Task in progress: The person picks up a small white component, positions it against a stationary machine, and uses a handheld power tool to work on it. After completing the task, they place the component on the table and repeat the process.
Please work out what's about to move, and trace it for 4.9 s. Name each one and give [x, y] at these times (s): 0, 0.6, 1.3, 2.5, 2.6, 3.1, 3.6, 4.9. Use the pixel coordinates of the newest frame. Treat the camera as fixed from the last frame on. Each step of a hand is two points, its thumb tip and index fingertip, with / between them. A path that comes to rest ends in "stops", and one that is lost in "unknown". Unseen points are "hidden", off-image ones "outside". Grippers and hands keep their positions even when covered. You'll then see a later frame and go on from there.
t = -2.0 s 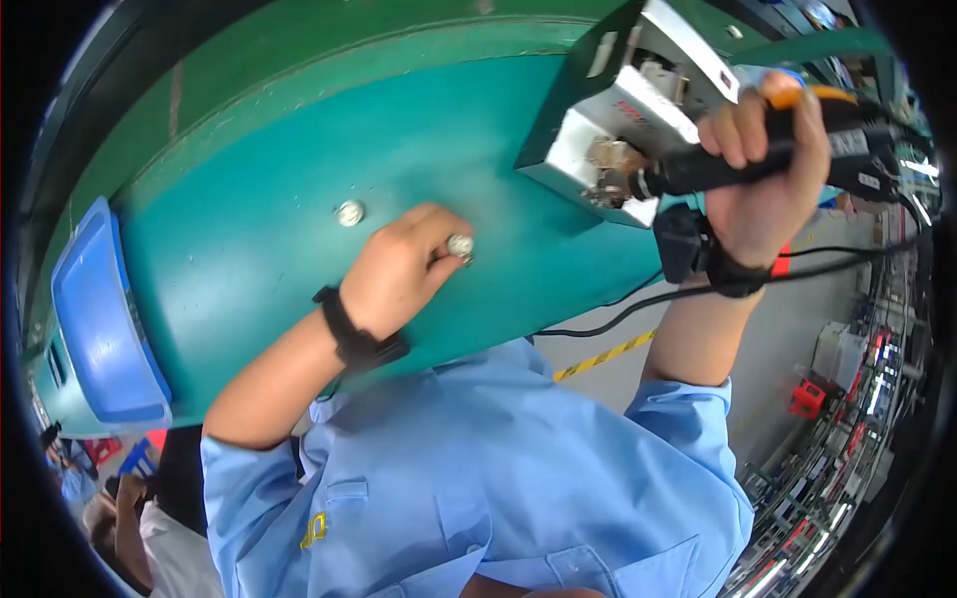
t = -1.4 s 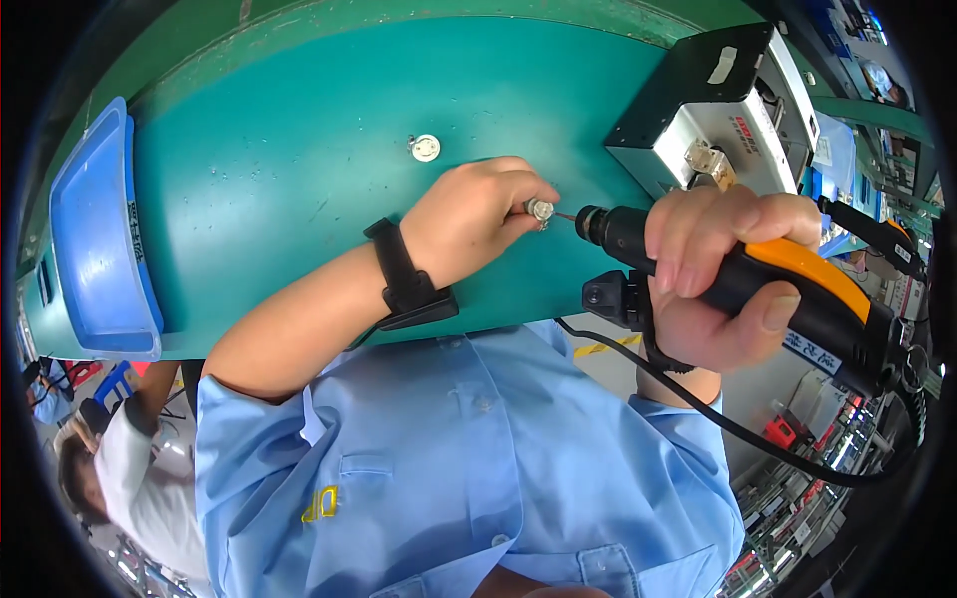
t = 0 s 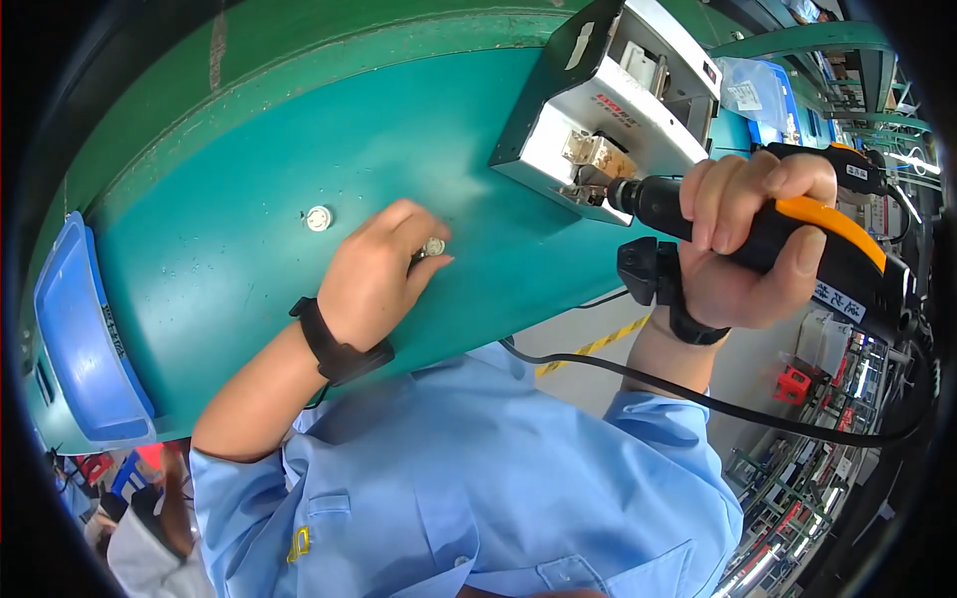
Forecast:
black and orange electric screwdriver: [778, 239] [668, 248] [501, 257] [697, 286] [721, 310] [789, 278] [772, 177] [543, 294]
small white round component: [434, 247] [455, 239] [471, 242] outside stops
small white round component: hidden [74, 236] [74, 236] hidden hidden hidden [428, 238] [399, 247]
left hand: [440, 264]/[440, 237] [446, 258]/[443, 237] [451, 262]/[443, 241] [120, 134]/[105, 143] [140, 126]/[132, 125] [423, 255]/[436, 236] [420, 257]/[425, 221] [440, 256]/[442, 231]
right hand: [834, 247]/[779, 172] [785, 222]/[691, 154] [493, 275]/[500, 184] [776, 295]/[746, 228] [777, 325]/[753, 255] [855, 306]/[832, 222] [824, 167]/[771, 125] [616, 372]/[541, 231]

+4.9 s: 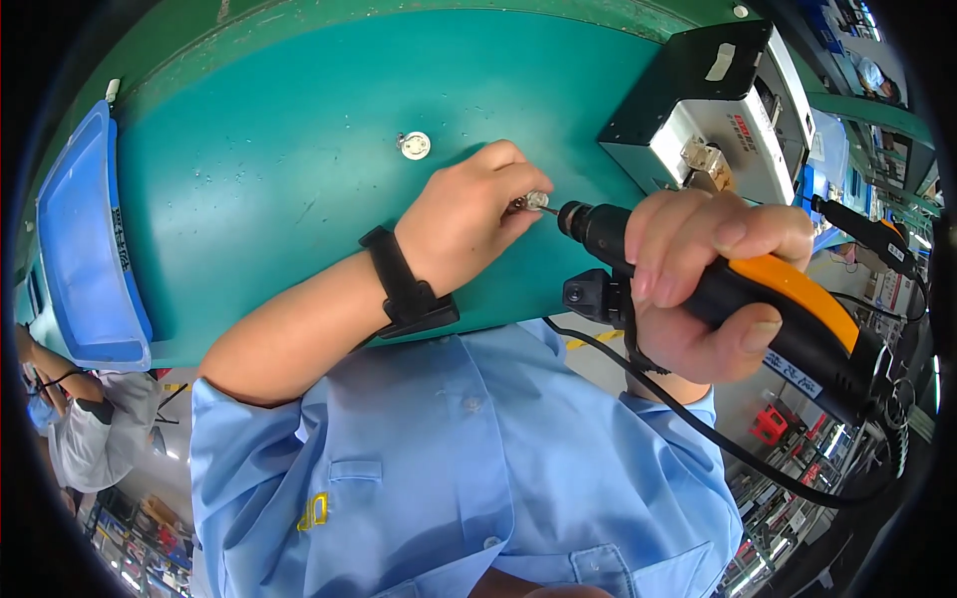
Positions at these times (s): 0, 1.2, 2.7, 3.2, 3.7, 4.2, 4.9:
black and orange electric screwdriver: [733, 292] [730, 280] [770, 249] [723, 236] [824, 338] [792, 329] [780, 328]
small white round component: [534, 200] [536, 199] [533, 201] [548, 204] [513, 36] outside outside
small white round component: [112, 90] [112, 90] [112, 90] [112, 90] [112, 90] outside outside
left hand: [530, 218]/[542, 194] [535, 217]/[541, 199] [534, 215]/[541, 191] [537, 215]/[541, 190] [482, 52]/[476, 26] outside outside
right hand: [778, 369]/[741, 236] [754, 333]/[710, 207] [848, 306]/[787, 185] [754, 235]/[711, 160] [872, 432]/[888, 333] [842, 376]/[840, 302] [817, 351]/[811, 297]

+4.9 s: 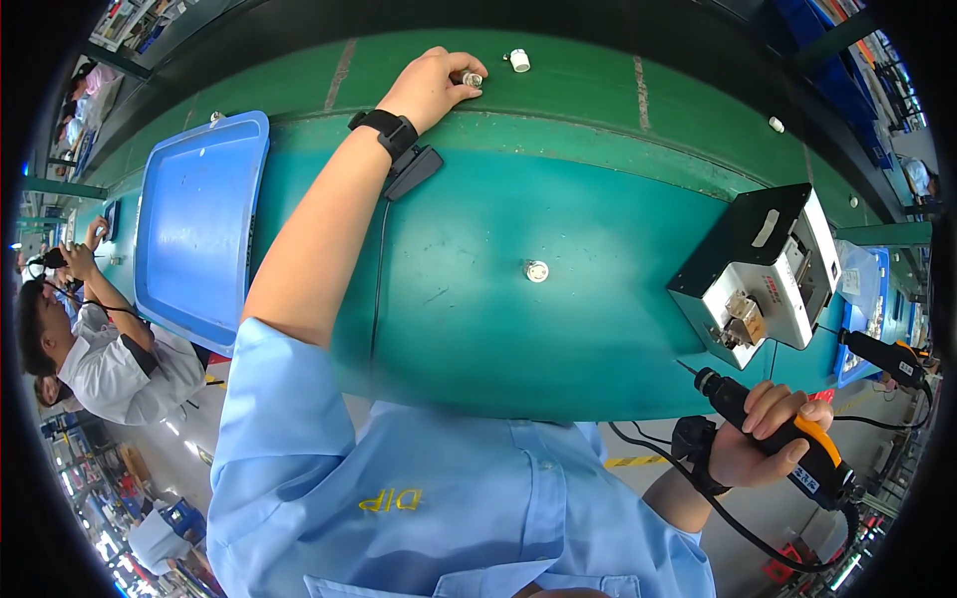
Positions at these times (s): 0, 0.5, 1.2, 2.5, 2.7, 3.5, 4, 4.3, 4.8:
black and orange electric screwdriver: [775, 434] [774, 430] [832, 420] [722, 422] [706, 419] [700, 404] [830, 416] [834, 401] [777, 404]
small white round component: [471, 79] [494, 90] [605, 340] [602, 343] [602, 341] [602, 339] [620, 337] stops
left hand: [474, 89]/[481, 73] [498, 102]/[501, 85] [588, 348]/[598, 333] [596, 354]/[610, 337] [598, 353]/[612, 336] [601, 350]/[609, 326] [597, 348]/[611, 328] [598, 346]/[606, 335] [603, 342]/[599, 335]
right hand: [801, 450]/[803, 410] [797, 442]/[801, 400] [865, 441]/[863, 385] [745, 474]/[739, 391] [717, 480]/[718, 397] [707, 430]/[706, 358] [865, 452]/[872, 386] [863, 407]/[850, 358] [828, 431]/[807, 366]

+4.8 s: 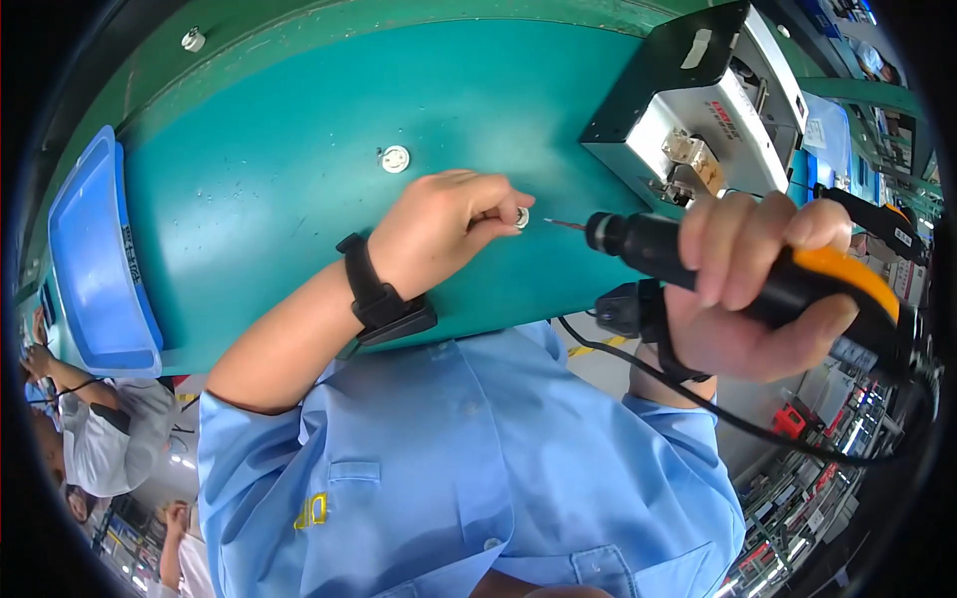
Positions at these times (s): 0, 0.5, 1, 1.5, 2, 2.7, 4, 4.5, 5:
black and orange electric screwdriver: [770, 281] [680, 267] [681, 255] [781, 346] [825, 346] [854, 239] [661, 277] [847, 311] [844, 273]
small white round component: [519, 217] [508, 220] [490, 221] outside outside outside hidden hidden hidden
small white round component: [193, 40] hidden hidden hidden [477, 193] [497, 211] [506, 209] stops
left hand: [509, 227]/[500, 219] [509, 226]/[497, 218] [508, 226]/[508, 207] outside [449, 184]/[478, 163] [490, 229]/[493, 208] [514, 225]/[519, 203] [500, 222]/[512, 203] [496, 228]/[515, 205]
right hand: [854, 324]/[809, 220] [714, 283]/[658, 178] [721, 325]/[687, 196] [830, 430]/[841, 335] [863, 414]/[874, 320] [895, 254]/[858, 177] [650, 319]/[631, 201] [894, 370]/[899, 275] [891, 283]/[859, 216]

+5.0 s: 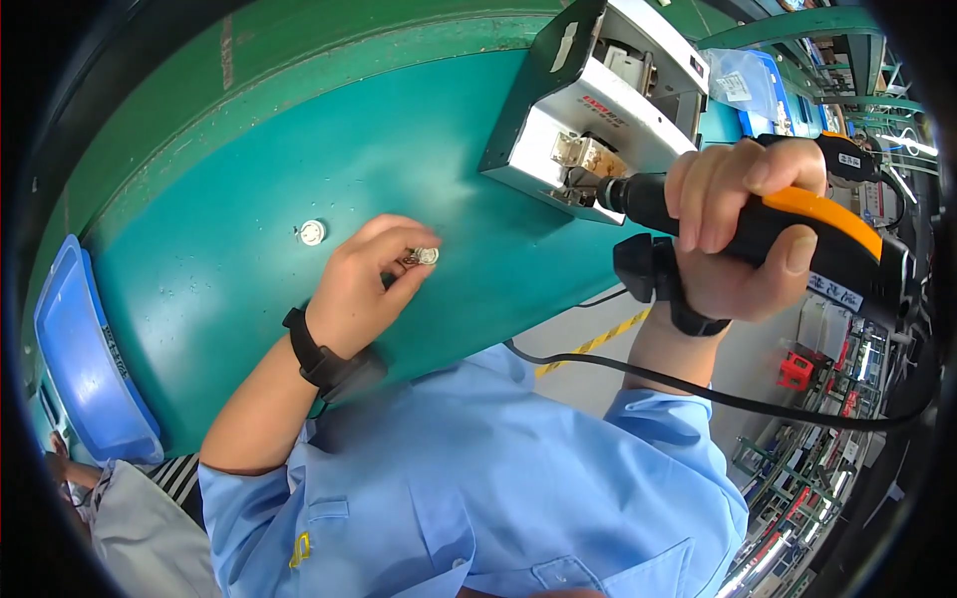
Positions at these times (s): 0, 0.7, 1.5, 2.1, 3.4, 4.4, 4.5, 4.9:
black and orange electric screwdriver: [763, 232] [562, 273] [479, 260] [695, 310] [724, 153] [506, 289] [519, 290] [795, 262]
small white round component: [426, 256] [389, 265] [381, 267] outside stops
small white round component: [311, 232] [311, 232] [311, 232] [311, 232] [421, 251] [430, 248] stops
left hand: [422, 271]/[433, 246] [438, 266]/[433, 244] [434, 262]/[431, 241] [252, 63]/[227, 38] [422, 258]/[427, 234] [434, 259]/[440, 235] [434, 259]/[441, 236] [433, 262]/[448, 237]
right hand: [827, 225]/[768, 163] [664, 305]/[555, 190] [440, 264]/[447, 177] [807, 377]/[781, 264] [797, 108]/[728, 73] [449, 292]/[468, 208] [446, 308]/[471, 212] [876, 321]/[847, 211]

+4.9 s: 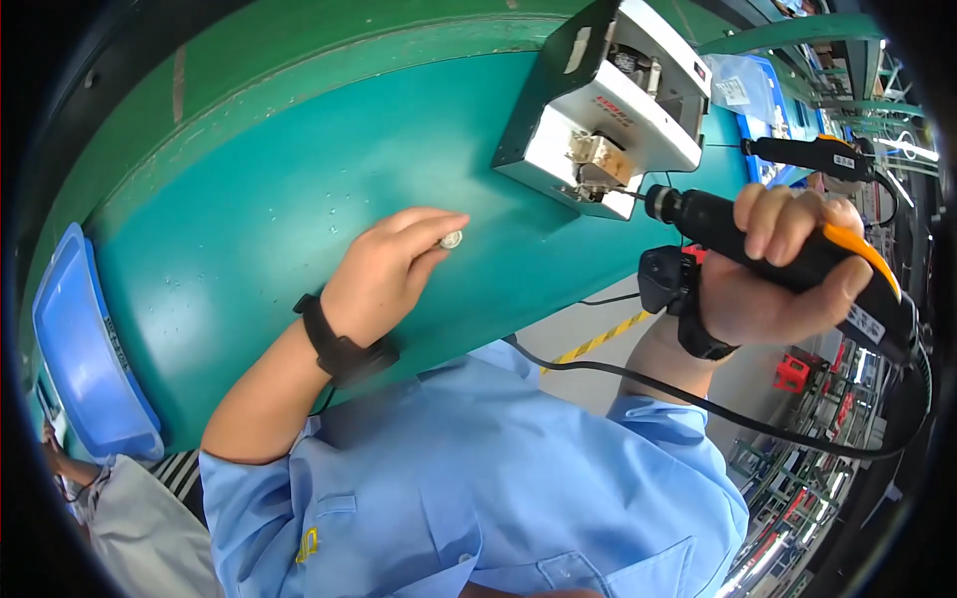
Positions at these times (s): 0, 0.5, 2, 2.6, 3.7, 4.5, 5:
black and orange electric screwdriver: [792, 254] [762, 204] [564, 242] [691, 302] [586, 265] [587, 224] [603, 256]
small white round component: [450, 238] [462, 237] [414, 257] [320, 200] [139, 64] stops
left hand: [446, 256]/[462, 232] [443, 252]/[444, 235] [454, 248]/[453, 225] [367, 137]/[399, 127] [188, 274]/[161, 254] [100, 367]/[100, 366] [119, 389]/[120, 389]
right hand: [869, 307]/[839, 208] [818, 192]/[758, 137] [539, 248]/[517, 174] [755, 317]/[723, 250] [619, 252]/[612, 223] [574, 198]/[561, 166] [577, 242]/[561, 202]

